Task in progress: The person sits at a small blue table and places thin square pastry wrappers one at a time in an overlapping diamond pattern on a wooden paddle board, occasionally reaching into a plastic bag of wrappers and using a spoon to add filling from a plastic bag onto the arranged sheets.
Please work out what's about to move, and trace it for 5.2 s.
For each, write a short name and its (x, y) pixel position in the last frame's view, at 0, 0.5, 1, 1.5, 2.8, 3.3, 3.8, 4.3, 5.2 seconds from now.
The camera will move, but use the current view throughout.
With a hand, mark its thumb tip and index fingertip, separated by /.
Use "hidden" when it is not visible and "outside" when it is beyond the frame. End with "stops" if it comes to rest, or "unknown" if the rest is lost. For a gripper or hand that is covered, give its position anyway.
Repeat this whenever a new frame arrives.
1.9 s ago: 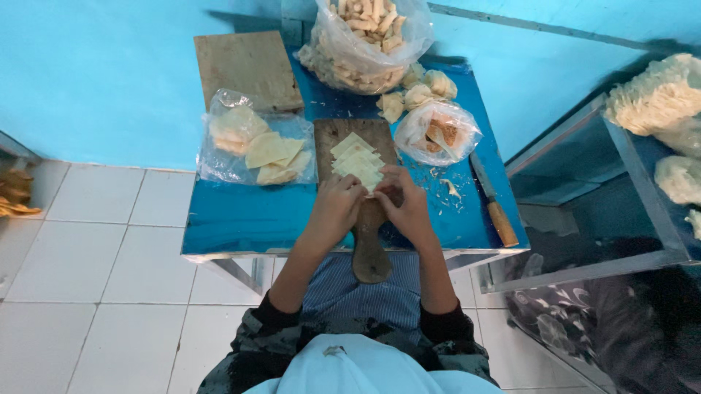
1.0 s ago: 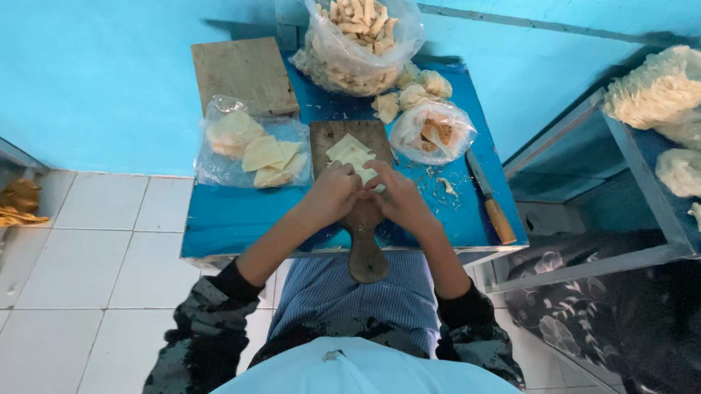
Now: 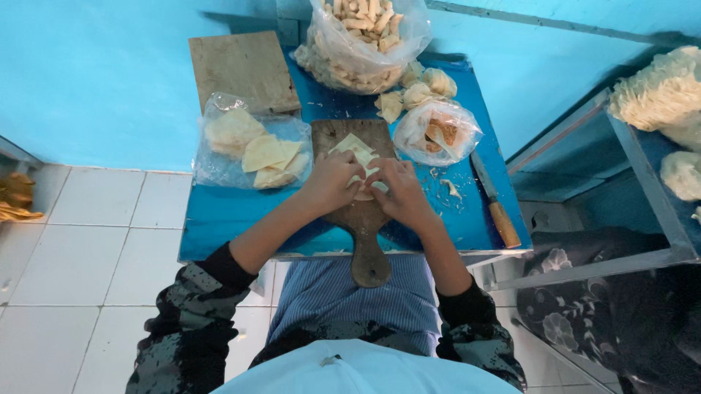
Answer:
small white plastic spoon: (442, 142) (442, 142) (442, 142) (442, 142) (442, 142) (454, 131) (450, 138) (430, 138) (379, 176)
thin pale pastry wrapper: (365, 183) (365, 178) (364, 176) (368, 167) hidden hidden hidden hidden hidden
left hand: (358, 187)/(360, 182) (357, 187)/(358, 178) (356, 178)/(356, 176) (369, 175)/(364, 145) (368, 160)/(363, 145) (368, 165)/(360, 153) (357, 172)/(345, 165) (350, 191)/(338, 170) (343, 184)/(335, 177)
right hand: (372, 192)/(371, 170) (371, 187)/(366, 164) (370, 186)/(371, 164) (376, 173)/(398, 139) (445, 103)/(458, 80) (463, 128)/(471, 113) (471, 129)/(484, 112) (454, 135)/(469, 116) (406, 177)/(410, 166)

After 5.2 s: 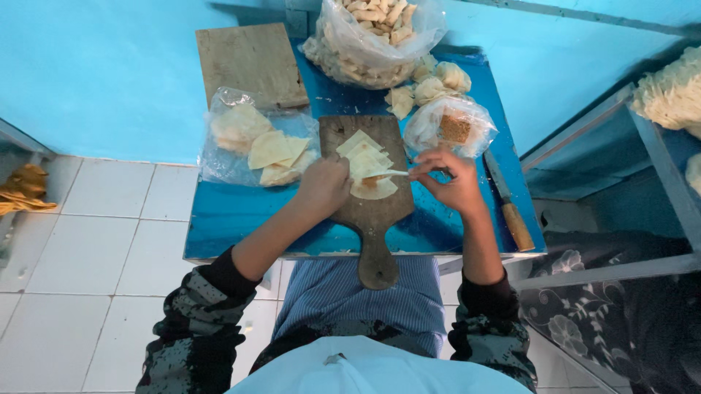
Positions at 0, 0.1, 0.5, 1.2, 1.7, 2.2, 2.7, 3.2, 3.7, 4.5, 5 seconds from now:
small white plastic spoon: (388, 173) (388, 173) (470, 129) (459, 135) (435, 140) (386, 170) (462, 128) (454, 134) stops
left hand: (350, 181)/(343, 173) (350, 181)/(343, 173) (347, 183)/(342, 175) (352, 176)/(350, 165) (352, 181)/(352, 166) (354, 178)/(354, 167) (361, 174)/(359, 166) (366, 184)/(366, 179) (370, 186)/(370, 183) (369, 185)/(369, 184) (368, 184)/(370, 175)
right hand: (416, 175)/(420, 163) (415, 174)/(419, 167) (487, 132)/(503, 117) (473, 133)/(490, 119) (467, 141)/(479, 119) (416, 170)/(421, 159) (489, 134)/(508, 120) (409, 181)/(412, 149) (397, 178)/(395, 156) (397, 185)/(391, 160) (383, 184)/(386, 154)

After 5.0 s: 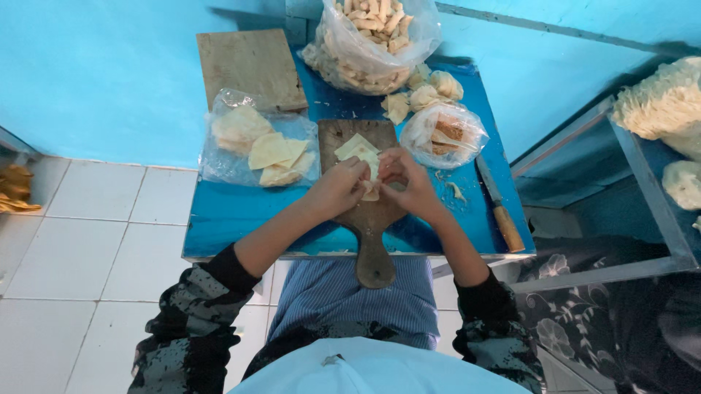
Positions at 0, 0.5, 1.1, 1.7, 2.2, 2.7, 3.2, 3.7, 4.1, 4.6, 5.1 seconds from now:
right hand: (378, 188)/(381, 159) (377, 199)/(376, 170) (376, 188)/(377, 164) (376, 189)/(375, 173) (376, 182)/(375, 172) (374, 181)/(372, 165) (376, 187)/(375, 169) (378, 188)/(379, 173) (375, 185)/(377, 172) (376, 189)/(373, 177) (375, 183)/(377, 169)

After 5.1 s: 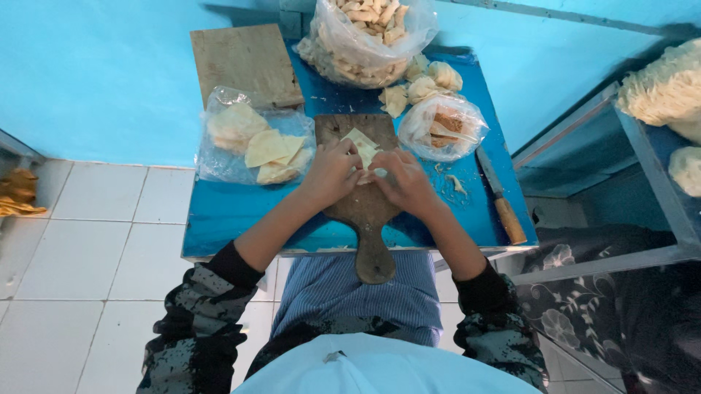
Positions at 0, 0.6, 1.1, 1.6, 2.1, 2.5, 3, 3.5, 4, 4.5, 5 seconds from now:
thin pale pastry wrapper: (367, 173) (367, 170) (365, 167) (366, 164) (368, 159) (367, 161) (369, 156) (370, 160) hidden hidden hidden
left hand: (360, 176)/(358, 172) (360, 176)/(358, 170) (359, 168)/(356, 164) (363, 168)/(360, 151) (359, 178)/(360, 169) (360, 180)/(353, 178) (369, 167)/(353, 154) (369, 163)/(349, 143) (355, 137)/(345, 132) (355, 160)/(345, 149) (344, 173)/(335, 166)
right hand: (375, 178)/(376, 163) (373, 174)/(373, 160) (370, 169)/(372, 157) (373, 166)/(371, 157) (376, 166)/(371, 151) (376, 150)/(388, 126) (378, 150)/(394, 119) (379, 160)/(383, 126) (391, 176)/(375, 143) (391, 138)/(391, 114) (375, 171)/(369, 149)

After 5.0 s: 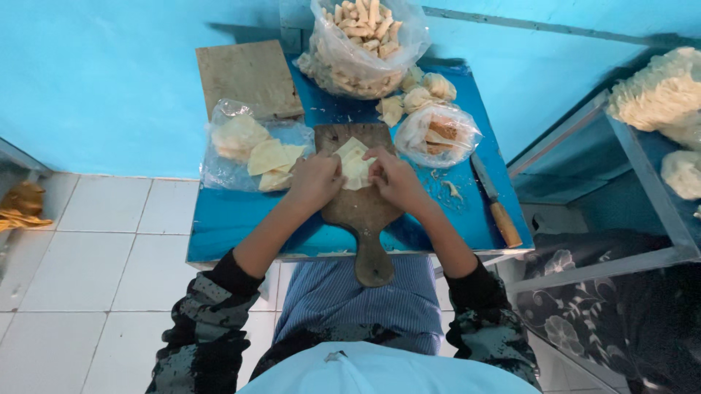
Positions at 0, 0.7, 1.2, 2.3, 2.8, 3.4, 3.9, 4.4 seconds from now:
small white plastic spoon: (441, 139) (446, 141) (446, 133) (457, 133) (380, 167) (460, 133) (443, 139) (443, 139)
left hand: (344, 182)/(335, 175) (347, 182)/(339, 176) (348, 183)/(339, 177) (350, 183)/(342, 173) (353, 177)/(346, 162) (358, 178)/(356, 167) (357, 182)/(359, 177) (359, 184)/(360, 173)
right hand: (374, 180)/(368, 158) (452, 145)/(464, 133) (455, 128)/(467, 112) (481, 128)/(499, 115) (401, 162)/(410, 139) (476, 137)/(492, 119) (389, 183)/(391, 154) (381, 176)/(381, 155)

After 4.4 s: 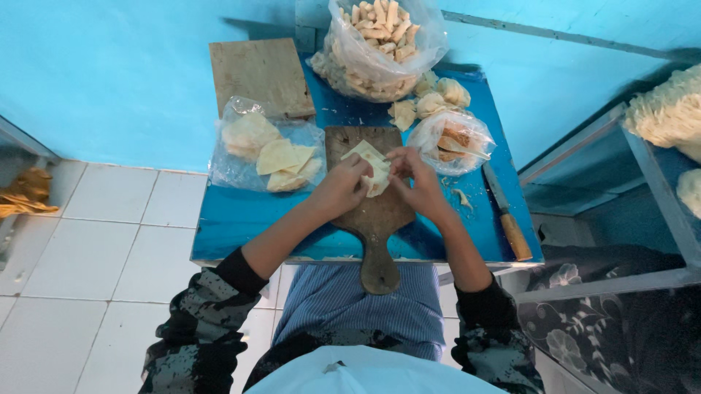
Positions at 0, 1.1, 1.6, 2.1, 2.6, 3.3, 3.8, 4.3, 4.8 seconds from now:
thin pale pastry wrapper: (377, 183) (372, 183) (371, 178) (370, 174) (369, 172) (368, 166) (367, 161) (371, 153) (376, 160)
left hand: (366, 186)/(368, 176) (366, 187)/(365, 181) (361, 180)/(362, 177) (359, 181)/(361, 178) (358, 175)/(360, 174) (357, 173)/(360, 169) (356, 167)/(360, 163) (361, 161)/(361, 140) (370, 159)/(360, 134)
right hand: (389, 179)/(390, 158) (378, 189)/(379, 164) (377, 182)/(377, 164) (376, 179)/(375, 157) (377, 176)/(377, 156) (372, 175)/(374, 158) (373, 173)/(373, 156) (375, 156)/(385, 135) (381, 166)/(392, 131)

